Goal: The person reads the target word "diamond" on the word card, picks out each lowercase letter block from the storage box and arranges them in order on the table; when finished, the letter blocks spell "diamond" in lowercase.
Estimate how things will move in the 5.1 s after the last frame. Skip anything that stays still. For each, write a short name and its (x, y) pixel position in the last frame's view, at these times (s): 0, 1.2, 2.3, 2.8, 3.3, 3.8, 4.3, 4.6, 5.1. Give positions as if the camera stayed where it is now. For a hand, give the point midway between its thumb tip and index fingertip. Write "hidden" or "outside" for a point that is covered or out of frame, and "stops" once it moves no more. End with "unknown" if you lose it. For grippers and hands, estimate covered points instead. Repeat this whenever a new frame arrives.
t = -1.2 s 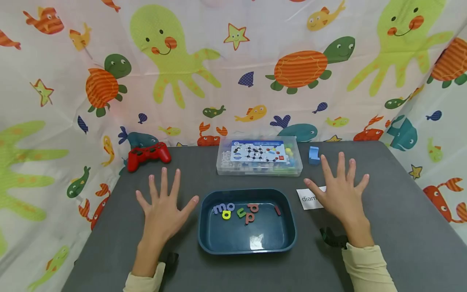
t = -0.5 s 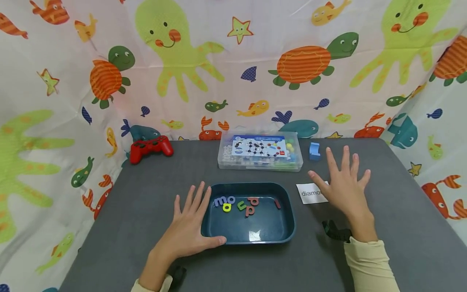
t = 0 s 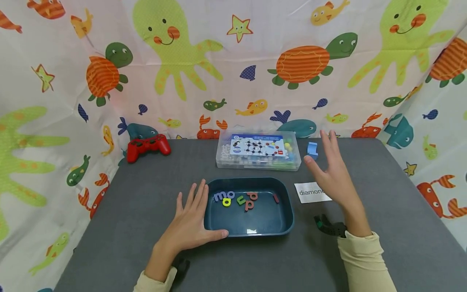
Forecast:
red-orange letter d block: (249, 205) (249, 205) (246, 204) (244, 207) (249, 200) (255, 193) (270, 179) (294, 176) (329, 182)
right hand: (312, 144) (244, 175) (244, 203) (245, 207) (246, 208) (251, 194) (271, 182) (293, 177) (325, 181)

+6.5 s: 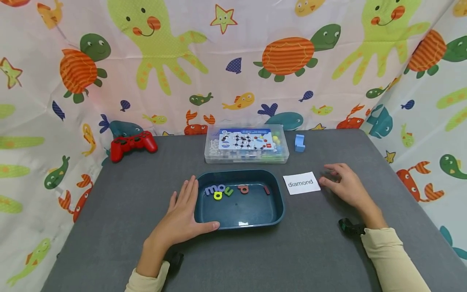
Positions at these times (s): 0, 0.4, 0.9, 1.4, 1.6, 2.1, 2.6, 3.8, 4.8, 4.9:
red letter i block: (266, 190) (266, 190) (266, 190) (266, 190) (266, 190) (266, 190) (266, 190) (211, 217) (212, 208) (212, 206)
right hand: (322, 173) (307, 150) (263, 157) (245, 169) (243, 173) (237, 176) (227, 180) (208, 207) (215, 212) (214, 211)

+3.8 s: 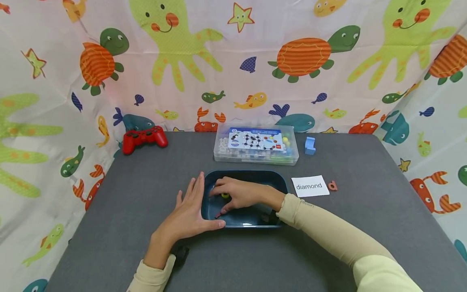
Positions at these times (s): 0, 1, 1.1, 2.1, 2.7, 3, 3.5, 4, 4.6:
red letter i block: (218, 215) (219, 206) (219, 204) (225, 190) (240, 180) (252, 175) (270, 168) (301, 168) (330, 172)
right hand: (216, 204) (222, 210) (222, 209) (225, 194) (239, 183) (251, 178) (271, 171) (301, 169) (329, 172)

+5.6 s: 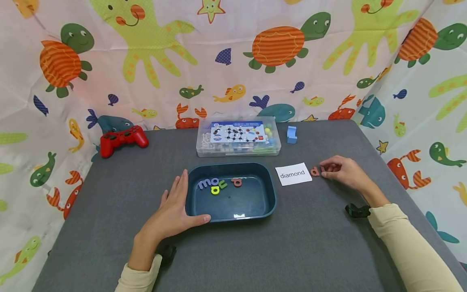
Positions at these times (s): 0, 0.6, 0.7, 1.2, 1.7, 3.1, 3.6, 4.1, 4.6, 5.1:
right hand: (321, 169) (320, 170) (320, 171) (320, 171) (320, 170) (227, 150) (206, 182) (208, 186) (209, 187) (211, 192)

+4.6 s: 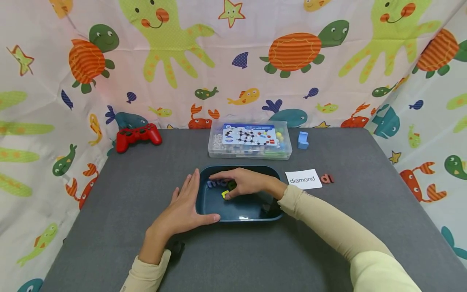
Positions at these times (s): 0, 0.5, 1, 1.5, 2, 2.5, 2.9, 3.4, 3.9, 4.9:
yellow letter a block: (225, 195) (226, 195) (226, 194) (226, 193) (226, 192) (226, 191) (226, 190) (225, 187) (230, 177) (264, 168)
right hand: (219, 187) (221, 192) (224, 197) (224, 194) (224, 194) (224, 194) (224, 193) (224, 187) (229, 178) (263, 171)

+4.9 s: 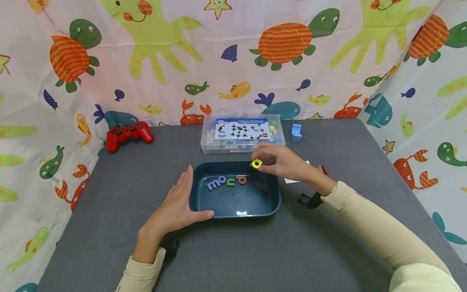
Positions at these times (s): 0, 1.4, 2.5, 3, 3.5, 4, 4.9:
yellow letter a block: (257, 163) (312, 153) (332, 165) (331, 169) stops
right hand: (256, 166) (311, 155) (332, 167) (332, 169) (333, 168) (332, 168) (335, 139)

